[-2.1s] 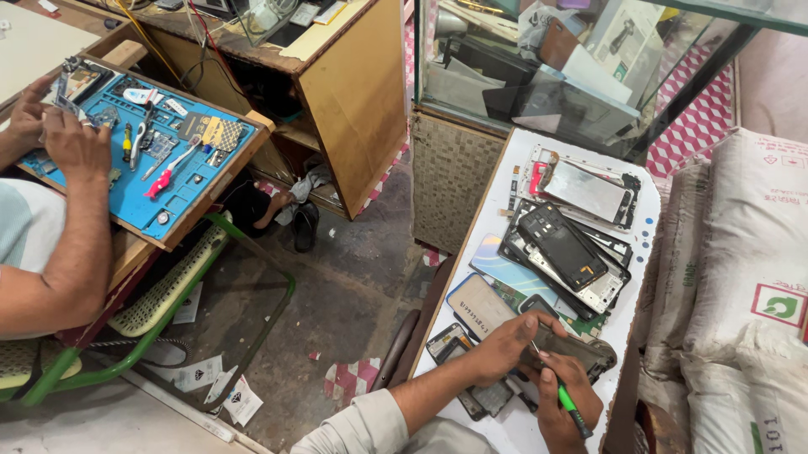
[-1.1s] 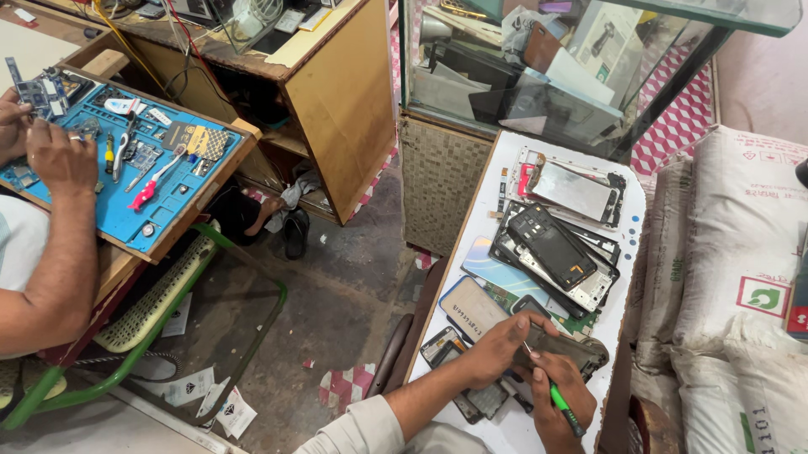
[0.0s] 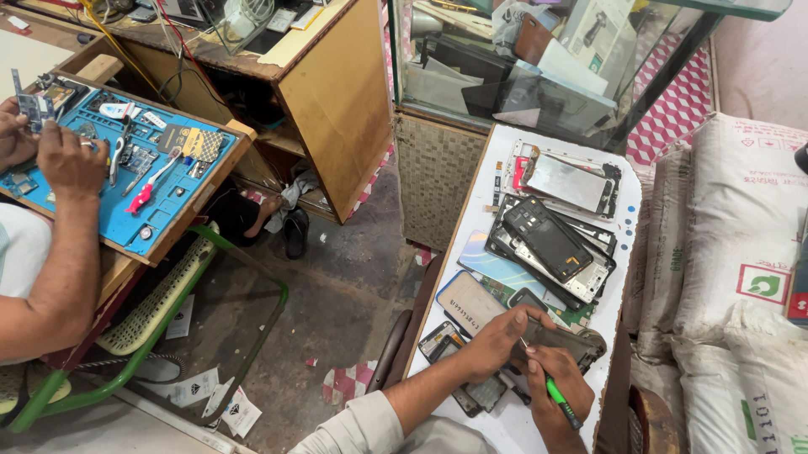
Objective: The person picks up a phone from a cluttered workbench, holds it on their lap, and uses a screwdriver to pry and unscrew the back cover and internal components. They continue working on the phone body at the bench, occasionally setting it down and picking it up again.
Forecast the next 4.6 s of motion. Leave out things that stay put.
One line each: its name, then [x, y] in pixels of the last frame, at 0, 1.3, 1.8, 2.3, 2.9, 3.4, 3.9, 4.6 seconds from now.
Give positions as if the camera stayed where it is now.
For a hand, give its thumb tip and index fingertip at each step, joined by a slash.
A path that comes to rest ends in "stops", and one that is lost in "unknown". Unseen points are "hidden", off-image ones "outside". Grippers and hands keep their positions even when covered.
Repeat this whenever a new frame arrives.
green and black screwdriver: [553, 388] [553, 391] [549, 407] [550, 405] [551, 406] stops
left hand: [520, 308]/[550, 324] [519, 309]/[546, 323] [507, 324]/[541, 341] [499, 320]/[538, 343] [498, 329]/[534, 345] [491, 334]/[537, 347] [488, 325]/[533, 346] [494, 323]/[533, 346]
right hand: [532, 358]/[534, 351] [533, 358]/[533, 349] [524, 379]/[536, 367] stops

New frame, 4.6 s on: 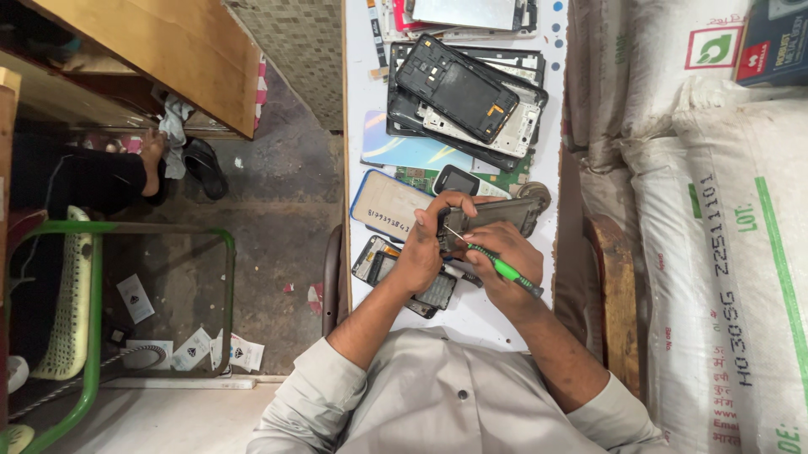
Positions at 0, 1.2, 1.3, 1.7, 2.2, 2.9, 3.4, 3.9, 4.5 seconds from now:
green and black screwdriver: [500, 266] [505, 267] [503, 269] [500, 272] [498, 274] [503, 274] [500, 259] [500, 248] [502, 244]
left hand: [414, 210]/[468, 213] [411, 217]/[471, 216] [412, 217]/[471, 214] [414, 218]/[471, 215] [413, 216]/[470, 213] [413, 213]/[471, 214] [428, 203]/[474, 199] [431, 194]/[475, 191] [437, 190]/[473, 189]
right hand: [468, 251]/[470, 238] [469, 258]/[470, 239] [469, 253]/[468, 238] [472, 244]/[469, 238] [469, 243]/[469, 237] [472, 248]/[470, 239] [471, 238]/[466, 228] [475, 224]/[469, 218] [474, 218]/[469, 213]

